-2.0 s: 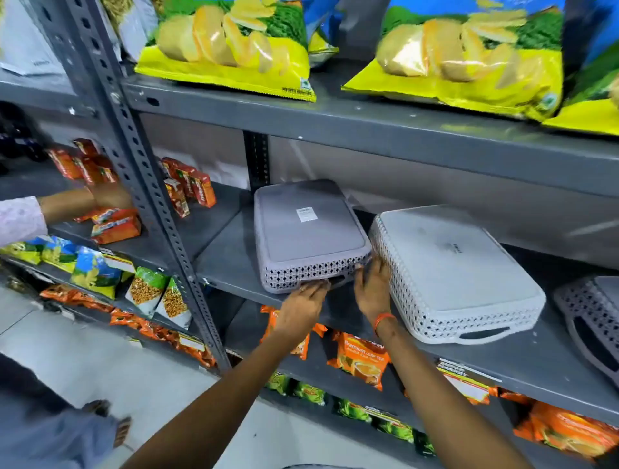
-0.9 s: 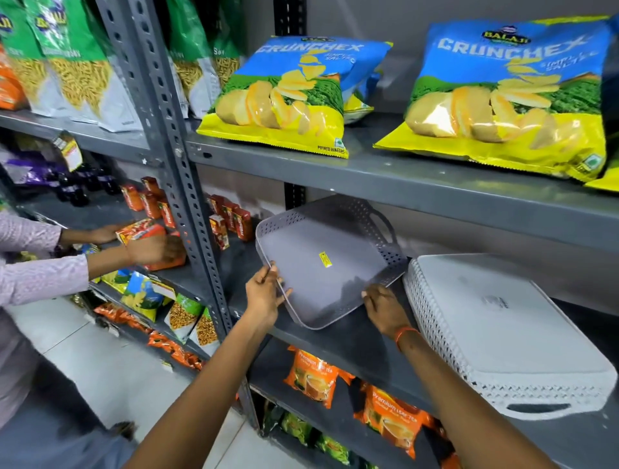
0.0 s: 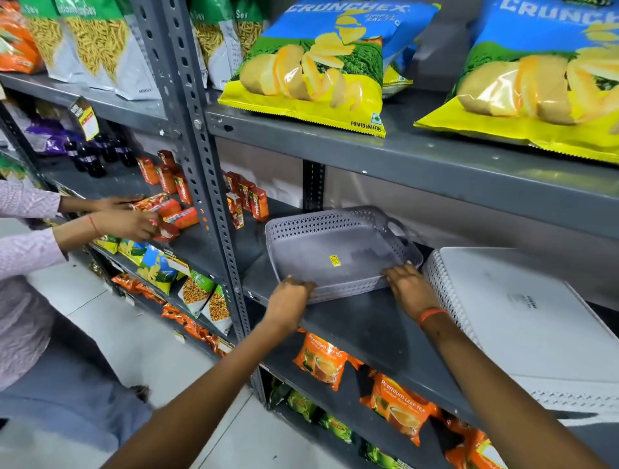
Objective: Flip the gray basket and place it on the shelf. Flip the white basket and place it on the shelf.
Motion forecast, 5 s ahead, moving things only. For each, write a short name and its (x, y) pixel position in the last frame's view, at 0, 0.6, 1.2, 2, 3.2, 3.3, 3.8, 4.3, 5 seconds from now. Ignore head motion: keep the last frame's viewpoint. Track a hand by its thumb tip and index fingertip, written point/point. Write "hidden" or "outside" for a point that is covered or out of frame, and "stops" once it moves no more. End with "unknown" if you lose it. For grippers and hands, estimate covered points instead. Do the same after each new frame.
gray perforated plastic basket: (339, 253) (332, 261) (335, 263) (305, 254) stops
white perforated plastic basket: (527, 324) (527, 324) (527, 324) (518, 330) (524, 304) (510, 298) (511, 310) (515, 310) (502, 326)
left hand: (296, 293)/(309, 282) (253, 279)/(269, 262) (250, 279)/(265, 264) (476, 333)/(477, 301) (579, 351)/(589, 335) (528, 330)/(523, 316) (454, 319)/(465, 325) (506, 370)/(510, 367) (421, 342)/(427, 346)
right hand: (393, 282)/(388, 276) (358, 325)/(346, 304) (349, 322)/(341, 306) (608, 368)/(607, 351) (615, 374)/(594, 353) (595, 380)/(572, 358) (589, 370)/(580, 349) outside/(596, 347) (549, 426)/(528, 392)

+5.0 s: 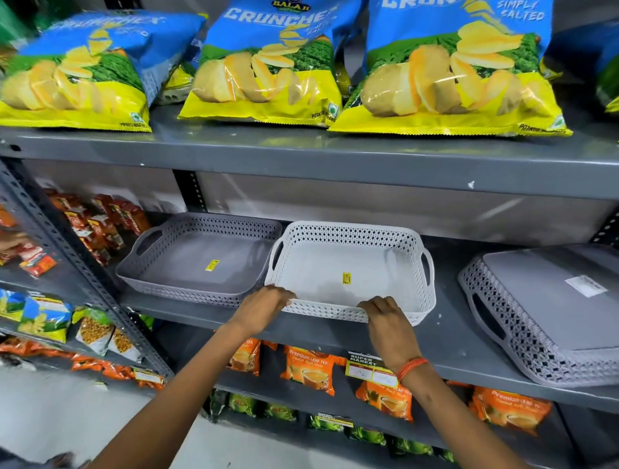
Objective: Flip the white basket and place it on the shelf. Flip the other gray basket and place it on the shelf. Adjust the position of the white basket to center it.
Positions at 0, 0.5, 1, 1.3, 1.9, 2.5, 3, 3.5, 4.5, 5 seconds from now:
gray perforated plastic basket: (556, 309) (556, 309) (577, 311) (561, 308) (571, 280) (515, 257) (540, 278) (545, 296) (535, 301) (535, 301)
left hand: (279, 301)/(287, 303) (293, 303)/(298, 292) (472, 306)/(462, 303) (489, 339)/(483, 334) (543, 323)/(522, 311) (480, 246)/(492, 253) (523, 303)/(503, 285) (471, 325)/(466, 322) (420, 304)/(427, 283) (279, 252)/(270, 252)
right hand: (380, 333)/(363, 314) (378, 331)/(364, 308) (537, 320)/(536, 303) outside outside (568, 318)/(561, 312) (602, 320)/(591, 314) (571, 348)/(551, 337) (489, 320)/(484, 311) (432, 276)/(438, 271)

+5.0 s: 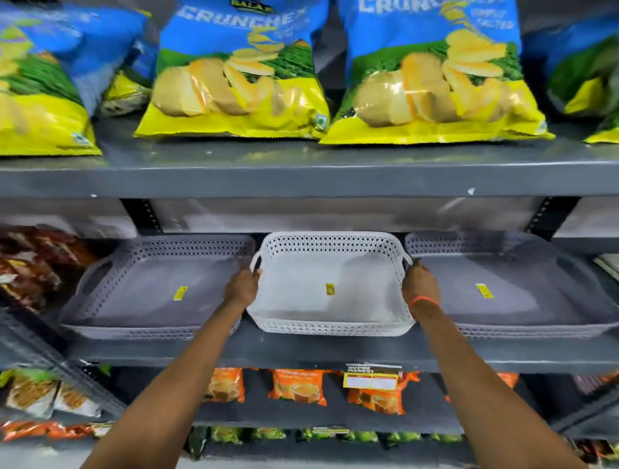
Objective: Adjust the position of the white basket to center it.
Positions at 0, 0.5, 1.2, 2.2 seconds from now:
white perforated plastic basket: (332, 282) (330, 270) (331, 292) (330, 292)
left hand: (257, 270)/(246, 270) (256, 257)/(250, 259) (250, 276)/(248, 279) (253, 277)/(240, 272)
right hand: (412, 273)/(417, 267) (406, 257)/(409, 256) (417, 282)/(417, 277) (417, 285)/(419, 274)

